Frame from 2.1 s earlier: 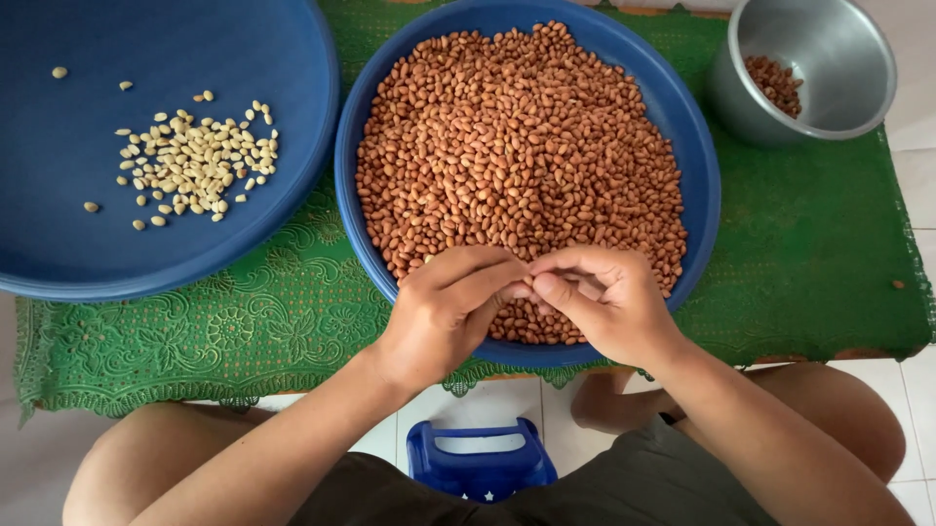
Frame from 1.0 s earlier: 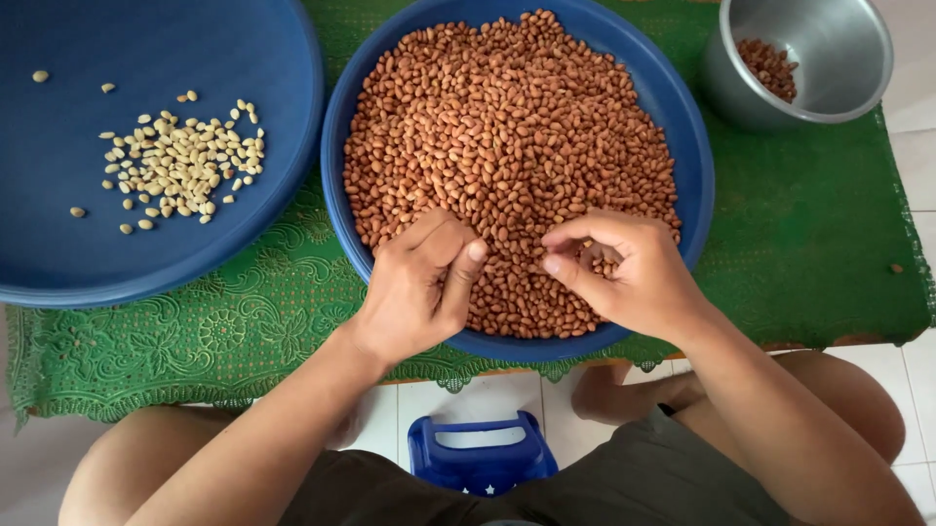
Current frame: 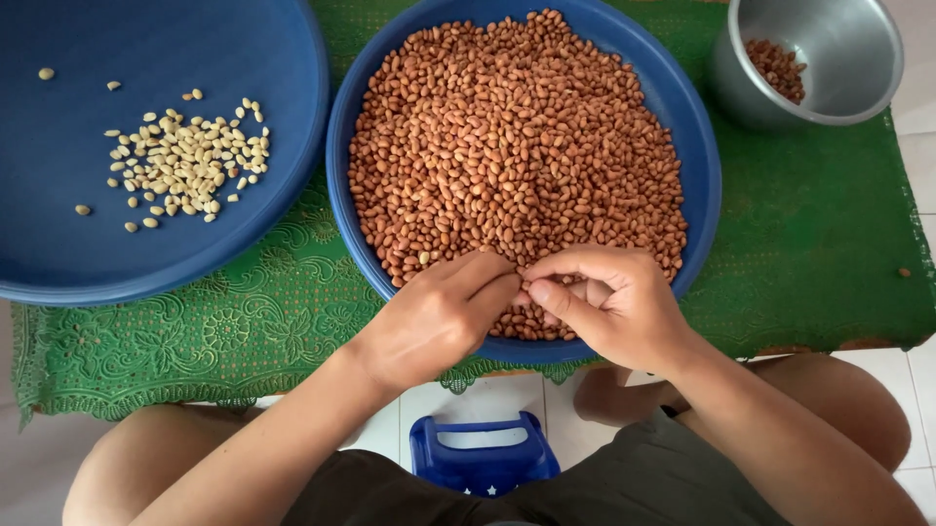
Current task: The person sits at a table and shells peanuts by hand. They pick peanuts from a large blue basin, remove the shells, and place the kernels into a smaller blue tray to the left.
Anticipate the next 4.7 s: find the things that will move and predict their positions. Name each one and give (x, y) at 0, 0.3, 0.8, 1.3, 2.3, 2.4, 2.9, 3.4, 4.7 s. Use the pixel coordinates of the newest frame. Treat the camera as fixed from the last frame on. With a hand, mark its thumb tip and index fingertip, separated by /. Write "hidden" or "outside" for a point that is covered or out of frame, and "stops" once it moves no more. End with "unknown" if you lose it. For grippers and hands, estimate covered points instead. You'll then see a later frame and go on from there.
peanut being peeled: (524, 281) (529, 272) (530, 279) (532, 287) (533, 300) (533, 298) (527, 299) (534, 290) (537, 296)
left hand: (513, 290)/(514, 286) (513, 278)/(518, 262) (513, 287)/(526, 273) (507, 280)/(532, 276) (515, 295)/(532, 289) (510, 298)/(531, 301) (503, 292)/(534, 290) (521, 288)/(535, 265) (533, 293)/(547, 275)
right hand: (541, 289)/(527, 274) (540, 275)/(522, 282) (543, 284)/(518, 278) (541, 283)/(525, 279) (543, 297)/(538, 306) (541, 299)/(536, 311) (537, 299)/(527, 314) (541, 286)/(524, 304) (547, 286)/(535, 295)

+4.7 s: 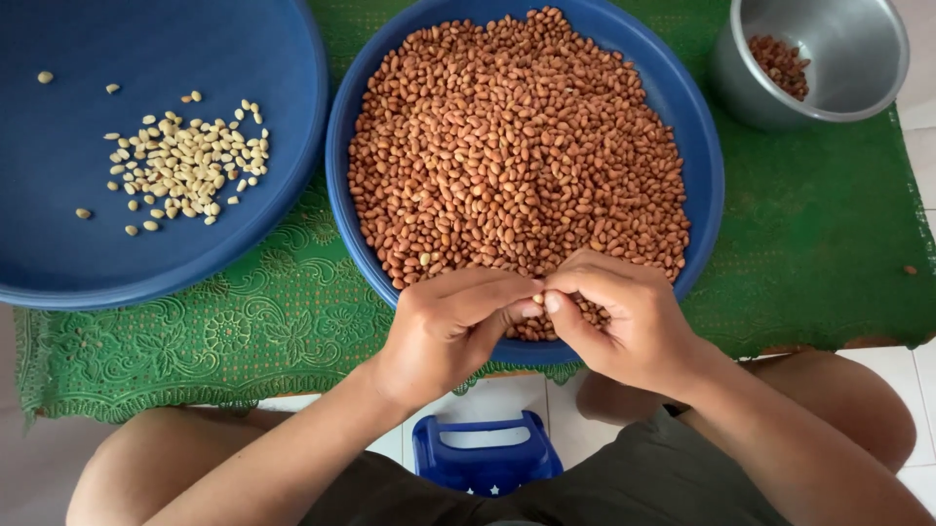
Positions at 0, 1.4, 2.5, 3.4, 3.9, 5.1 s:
peanut being peeled: (538, 298) (536, 304) (539, 306) (539, 312) (539, 315) (545, 328)
left hand: (534, 296)/(548, 277) (517, 298)/(545, 294) (524, 302)/(551, 298) (540, 312)/(541, 297) (544, 323)/(540, 286) (543, 338)/(550, 314)
right hand: (548, 289)/(536, 298) (539, 297)/(527, 304) (544, 297)/(537, 308) (550, 299)/(544, 310) (550, 304)/(547, 324) (557, 325)/(566, 355)

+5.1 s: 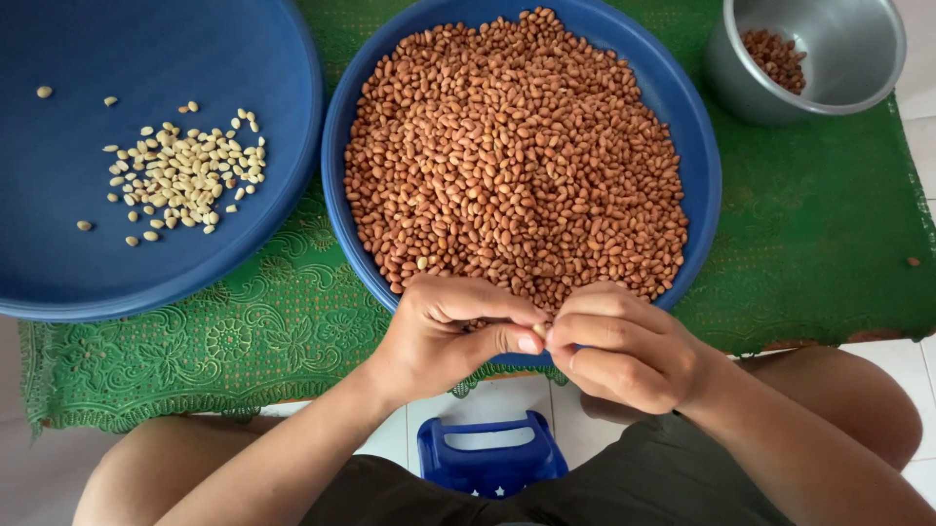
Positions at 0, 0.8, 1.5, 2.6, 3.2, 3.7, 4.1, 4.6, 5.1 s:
peanut being peeled: (541, 330) (543, 328) (531, 307) (534, 303) (537, 307) (538, 321) (541, 328) (541, 338) (541, 336)
left hand: (540, 340)/(546, 316) (540, 326)/(550, 314) (529, 308)/(530, 299) (522, 303)/(519, 273) (527, 308)/(521, 290) (535, 325)/(524, 265) (540, 329)/(550, 313) (540, 332)/(550, 321) (538, 336)/(550, 328)
right hand: (554, 326)/(563, 356) (559, 318)/(569, 350) (599, 277)/(573, 277) (539, 296)/(536, 299) (538, 300)/(535, 297) (547, 315)/(537, 321) (548, 321)/(534, 335) (551, 335)/(537, 347) (554, 348)/(543, 347)

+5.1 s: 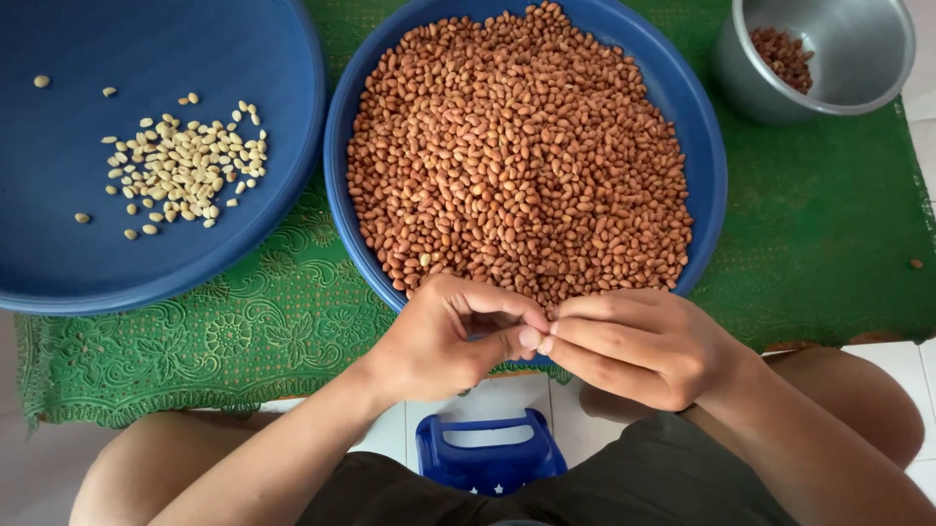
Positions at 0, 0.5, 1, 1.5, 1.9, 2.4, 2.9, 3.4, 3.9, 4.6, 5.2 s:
peanut being peeled: (547, 335) (546, 334) (550, 342) (555, 342) (552, 326) (534, 302) (276, 222) (125, 175) (118, 174) (101, 170) (101, 170)
left hand: (543, 334)/(555, 326) (541, 322)/(558, 311) (550, 334)/(558, 326) (551, 331)/(562, 324) (547, 329)/(557, 313) (535, 313)/(536, 297) (114, 148)/(114, 143) (104, 171)/(108, 164) (281, 164)/(255, 130) (457, 216)/(450, 139) (481, 255)/(456, 144)
right hand: (560, 346)/(548, 345) (561, 329)/(556, 338) (554, 328)/(556, 333) (566, 326)/(567, 344) (559, 309)/(558, 318) (540, 299)/(533, 293) (604, 249)/(603, 214) (611, 241)/(611, 198) (620, 191)/(629, 154) (588, 193)/(602, 152) (563, 236)/(572, 171)

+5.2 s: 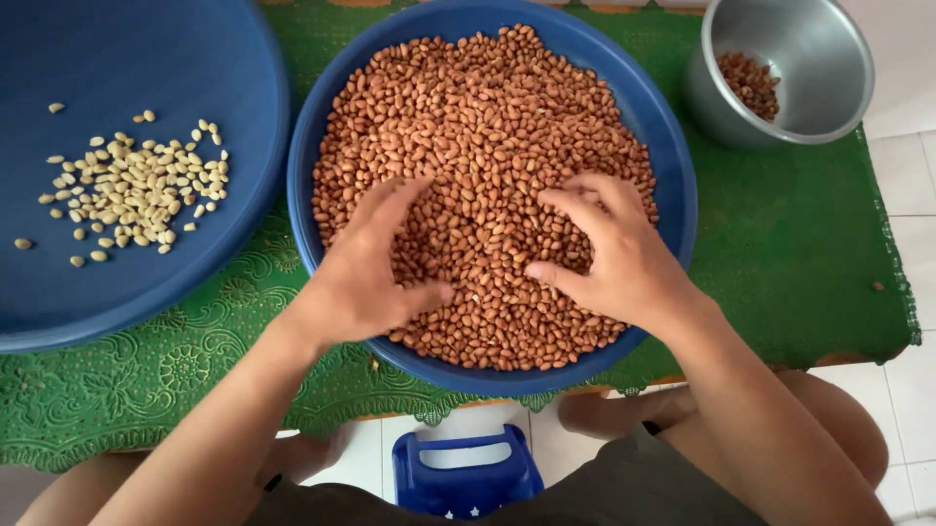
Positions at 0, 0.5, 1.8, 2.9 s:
right hand: (537, 264)/(546, 199) (531, 202)/(520, 175) (542, 216)/(567, 235) (545, 244)/(549, 246)

